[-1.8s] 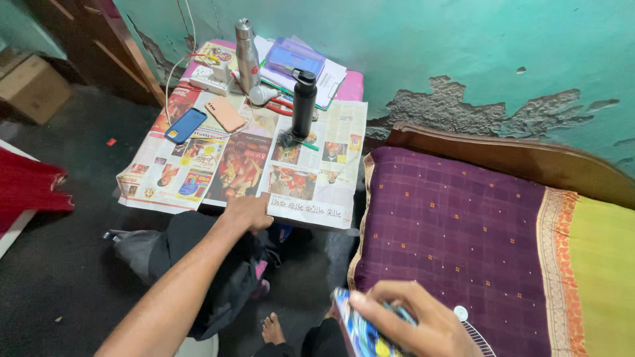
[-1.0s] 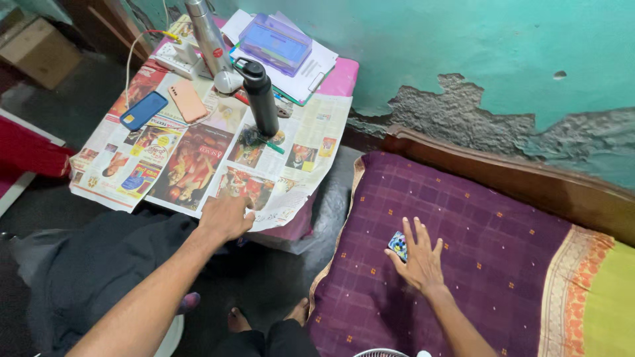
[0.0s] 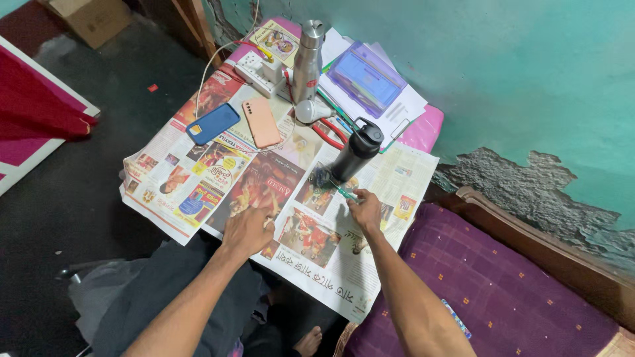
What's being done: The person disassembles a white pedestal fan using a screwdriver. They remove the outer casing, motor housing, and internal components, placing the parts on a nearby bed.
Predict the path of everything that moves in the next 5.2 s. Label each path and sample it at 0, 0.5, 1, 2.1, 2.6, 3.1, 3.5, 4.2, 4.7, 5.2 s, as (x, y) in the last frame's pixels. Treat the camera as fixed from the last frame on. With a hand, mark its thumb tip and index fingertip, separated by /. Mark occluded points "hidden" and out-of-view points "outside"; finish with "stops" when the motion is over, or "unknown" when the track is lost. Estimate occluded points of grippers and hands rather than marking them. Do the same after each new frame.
small green screwdriver: (345, 193) (344, 215) (391, 260) (389, 251) (387, 258) (389, 263) (390, 264) (381, 264) (374, 263) (371, 259)
left hand: (271, 225)/(269, 214) (288, 230)/(289, 216) (320, 260)/(318, 244) (332, 288)/(327, 267) (345, 285)/(342, 259) (368, 261)/(361, 251) (363, 253)/(360, 252) stops
right hand: (349, 200)/(355, 193) (351, 220)/(352, 216) (389, 259)/(391, 252) (384, 251)/(384, 245) (392, 260)/(391, 260) (396, 270)/(393, 267) (394, 268)/(392, 266) (383, 267)/(384, 266) (377, 269)/(377, 268) (371, 267)/(374, 264)

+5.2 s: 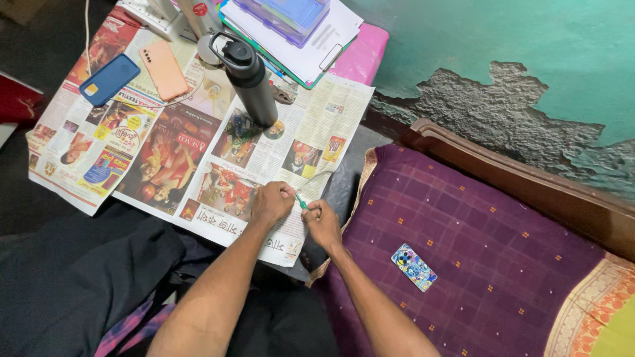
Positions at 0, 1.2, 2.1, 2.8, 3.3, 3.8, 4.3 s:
small green screwdriver: (303, 204) (307, 202) (338, 213) (314, 207) (308, 204) stops
right hand: (305, 213)/(310, 210) (306, 207)/(311, 206) (342, 217)/(341, 217) (317, 210)/(319, 209) (311, 206)/(314, 207) stops

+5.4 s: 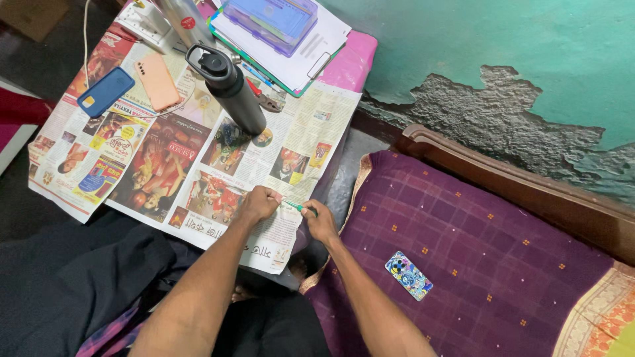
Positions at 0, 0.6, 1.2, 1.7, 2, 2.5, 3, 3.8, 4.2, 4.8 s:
phone in blue patterned case: (409, 276) (409, 276) (409, 276) (409, 276) (409, 276) (409, 276) (407, 268) (350, 283) outside outside
small green screwdriver: (299, 207) (300, 211) (305, 214) (316, 211) (327, 218) (336, 238) (323, 228) (295, 239) (54, 333) outside
left hand: (278, 200)/(278, 199) (275, 203)/(278, 201) (278, 205)/(277, 202) (282, 205)/(277, 201) (300, 210)/(293, 204) (340, 219)/(341, 223) (330, 226)/(329, 231) (305, 234)/(306, 239) (55, 327)/(82, 303) outside
right hand: (303, 210)/(304, 210) (304, 214)/(303, 212) (309, 218)/(307, 216) (318, 218)/(318, 216) (330, 227)/(330, 222) (358, 257)/(367, 245) (391, 281)/(405, 255) (352, 292)/(361, 260) outside/(140, 348) outside

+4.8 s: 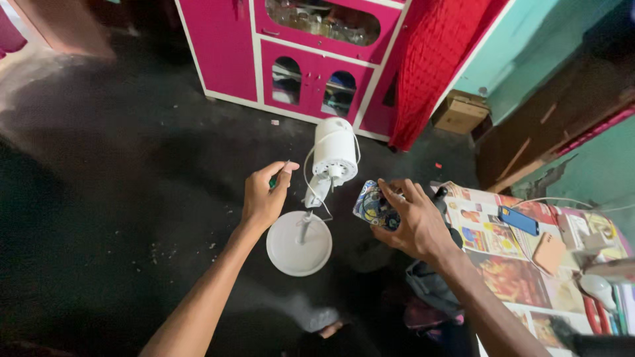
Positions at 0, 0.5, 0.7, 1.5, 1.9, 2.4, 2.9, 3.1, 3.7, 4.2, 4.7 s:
phone in blue patterned case: (376, 206) (366, 111) (381, 109) (529, 307) (532, 320) (493, 305) (495, 306) (509, 307) (507, 319) stops
small green screwdriver: (276, 179) (304, 104) (335, 95) (469, 197) (475, 225) (466, 228) (469, 229) (471, 230) (471, 224) (423, 174) (355, 143)
white pedestal fan body: (334, 154) (334, 154) (334, 154) (334, 154) (334, 154) (334, 154) (334, 154) (334, 154) (334, 154) (334, 154) (327, 169)
left hand: (291, 167)/(296, 165) (317, 100)/(318, 100) (344, 94)/(349, 93) (473, 201)/(474, 204) (479, 230)/(476, 229) (470, 229)/(466, 227) (472, 231)/(468, 228) (475, 231)/(469, 230) (492, 203)/(493, 223) (408, 149)/(407, 153) (338, 130)/(344, 126)
right hand: (376, 228)/(381, 180) (365, 137)/(378, 100) (378, 136)/(396, 102) (502, 307)/(558, 303) (515, 322)/(551, 319) (492, 312)/(513, 299) (493, 310)/(518, 302) (510, 299)/(534, 300) (463, 232)/(465, 229) (423, 177)/(418, 177) (352, 145)/(352, 145)

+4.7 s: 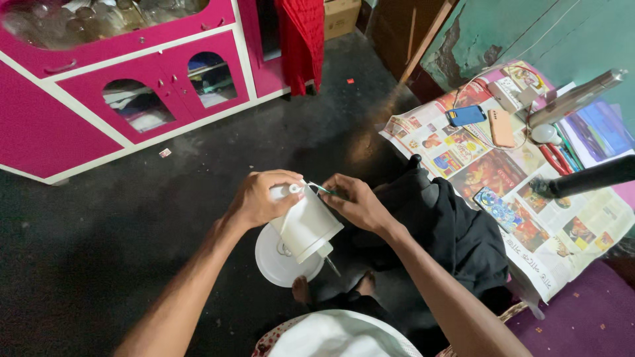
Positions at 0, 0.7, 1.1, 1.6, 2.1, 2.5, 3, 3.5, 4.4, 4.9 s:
small green screwdriver: (324, 190) (314, 185) (322, 185) (297, 175) (294, 180) (294, 184) (292, 187) (297, 188) (294, 185) (292, 189)
left hand: (300, 196)/(300, 181) (298, 196)/(296, 188) (294, 189)/(301, 184) (299, 200)/(299, 178) (298, 198)/(300, 179) (297, 203)/(304, 180) (293, 212)/(300, 184) (295, 213)/(304, 184) (287, 211)/(300, 184) (289, 213)/(301, 185)
right hand: (324, 198)/(321, 194) (305, 194)/(303, 189) (314, 192)/(316, 196) (289, 189)/(306, 183) (293, 190)/(306, 180) (287, 196)/(306, 190) (292, 197)/(307, 196) (289, 196)/(313, 198) (283, 195)/(301, 190) (286, 199)/(294, 189)

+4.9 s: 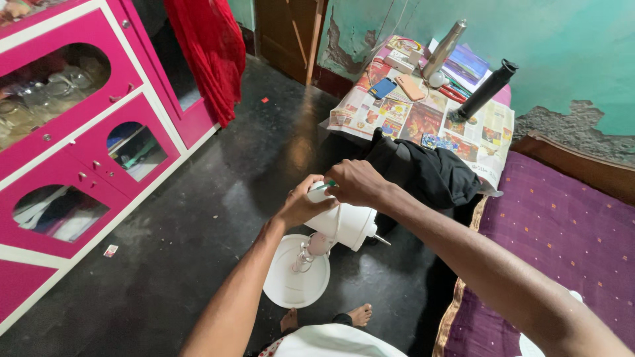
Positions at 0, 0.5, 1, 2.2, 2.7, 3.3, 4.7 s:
small green screwdriver: (328, 184) (334, 187) (332, 188) (334, 183) (327, 189) (357, 191) (370, 191)
left hand: (337, 204)/(327, 181) (336, 204)/(326, 181) (336, 204)/(327, 179) (336, 203)/(326, 179) (337, 205)/(327, 182) (333, 199)/(327, 186) (333, 183)/(313, 185)
right hand: (329, 194)/(329, 184) (328, 197)/(331, 182) (326, 197)/(330, 184) (322, 194)/(340, 185) (326, 198)/(339, 192) (355, 195)/(358, 191) (364, 196)/(361, 192)

